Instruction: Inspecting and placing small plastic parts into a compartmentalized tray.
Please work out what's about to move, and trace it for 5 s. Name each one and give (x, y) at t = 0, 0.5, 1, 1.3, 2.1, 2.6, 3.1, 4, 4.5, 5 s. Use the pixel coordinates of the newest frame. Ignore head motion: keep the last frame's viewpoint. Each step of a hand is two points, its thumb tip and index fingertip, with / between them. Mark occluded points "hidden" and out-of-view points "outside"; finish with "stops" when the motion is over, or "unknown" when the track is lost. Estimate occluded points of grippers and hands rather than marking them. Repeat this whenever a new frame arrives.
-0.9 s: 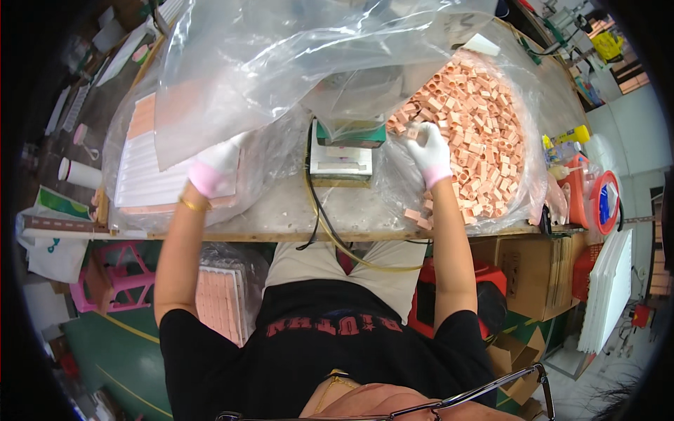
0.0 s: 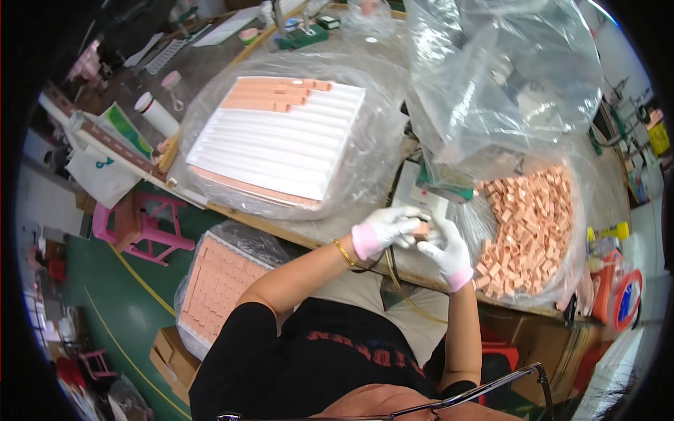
small peach plastic sleeve: (425, 227) (430, 191) hidden hidden hidden hidden hidden hidden hidden hidden
small peach plastic insert: hidden hidden hidden (389, 198) (415, 223) hidden hidden hidden hidden hidden
small peach plastic sleeve: hidden hidden (466, 180) (451, 201) (427, 221) (426, 195) hidden hidden hidden hidden
small peach plastic insert: hidden hidden hidden hidden hidden hidden (283, 100) (420, 232) (406, 186) (418, 200)
small peach plastic sleeve: hidden hidden hidden hidden hidden hidden hidden (435, 230) (410, 192) (423, 205)
left hand: (415, 221)/(423, 214) (295, 102)/(303, 92) (307, 99)/(308, 89) (388, 181)/(395, 186) (420, 208)/(429, 210) (274, 105)/(279, 98) (277, 105)/(279, 93) (413, 242)/(418, 228) (311, 102)/(311, 96) (287, 95)/(290, 89)
right hand: (418, 244)/(426, 218) (420, 190)/(432, 182) (468, 187)/(474, 185) (456, 207)/(461, 197) (417, 232)/(431, 208) (419, 192)/(434, 182) (494, 243)/(495, 237) (431, 239)/(436, 218) (436, 210)/(439, 204) (414, 204)/(419, 196)

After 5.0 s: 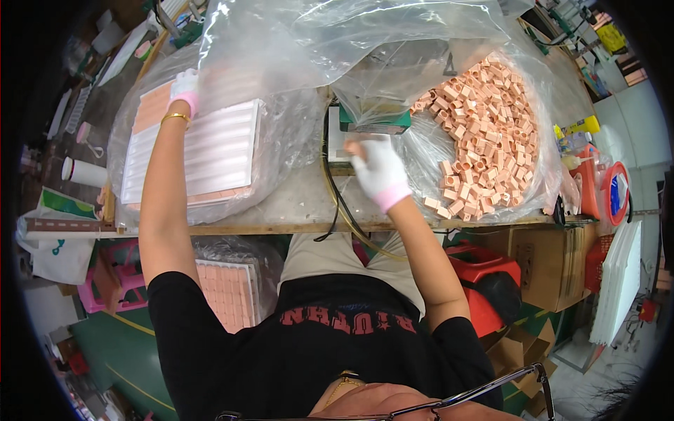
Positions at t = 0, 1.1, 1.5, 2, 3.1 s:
small peach plastic insert: hidden (345, 171) (361, 172) hidden hidden
small peach plastic sleeve: hidden (370, 166) (372, 169) (355, 131) (360, 133)
left hand: (182, 96)/(183, 88) (345, 182)/(342, 160) (351, 182)/(349, 147) (318, 130)/(307, 107) (323, 123)/(309, 98)
right hand: (347, 153)/(350, 142) (372, 175)/(370, 155) (367, 178)/(369, 160) (349, 135)/(361, 117) (357, 140)/(362, 124)

